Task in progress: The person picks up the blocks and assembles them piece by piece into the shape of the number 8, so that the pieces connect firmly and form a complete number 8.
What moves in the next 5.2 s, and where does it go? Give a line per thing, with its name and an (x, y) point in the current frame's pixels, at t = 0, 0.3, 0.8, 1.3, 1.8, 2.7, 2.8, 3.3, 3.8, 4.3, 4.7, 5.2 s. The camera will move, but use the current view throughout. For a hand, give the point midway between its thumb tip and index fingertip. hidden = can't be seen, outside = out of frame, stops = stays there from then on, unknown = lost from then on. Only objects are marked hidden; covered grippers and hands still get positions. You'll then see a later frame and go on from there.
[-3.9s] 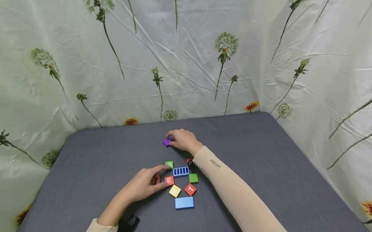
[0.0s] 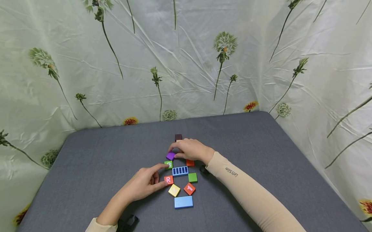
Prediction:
dark brown square block: (178, 137) (178, 137) (178, 137) (178, 137) (178, 136) (177, 134) (177, 134) (178, 146) (184, 147) (185, 143) (184, 146) (185, 150)
right hand: (169, 156) (169, 156) (174, 146) (177, 137) (176, 139) (176, 138) (176, 138) (176, 148) (182, 149) (183, 145) (182, 147) (183, 150)

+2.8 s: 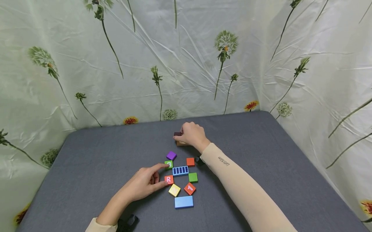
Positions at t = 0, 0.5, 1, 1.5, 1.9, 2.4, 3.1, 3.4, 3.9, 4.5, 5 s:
dark brown square block: (178, 134) (178, 145) (185, 146) (186, 142) (184, 146) (185, 150) (185, 153) stops
right hand: (176, 138) (176, 148) (183, 149) (183, 145) (182, 147) (183, 149) (184, 153) (184, 153) (184, 153) (185, 145) (187, 136)

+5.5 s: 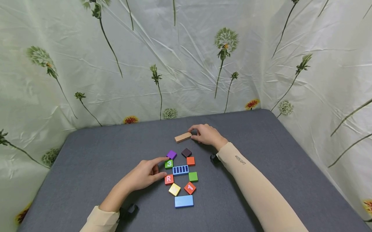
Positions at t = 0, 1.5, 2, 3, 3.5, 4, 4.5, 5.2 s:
long natural wood block: (183, 137) (178, 143) (178, 143) (178, 146) stops
right hand: (188, 135) (182, 143) (181, 143) (182, 145) stops

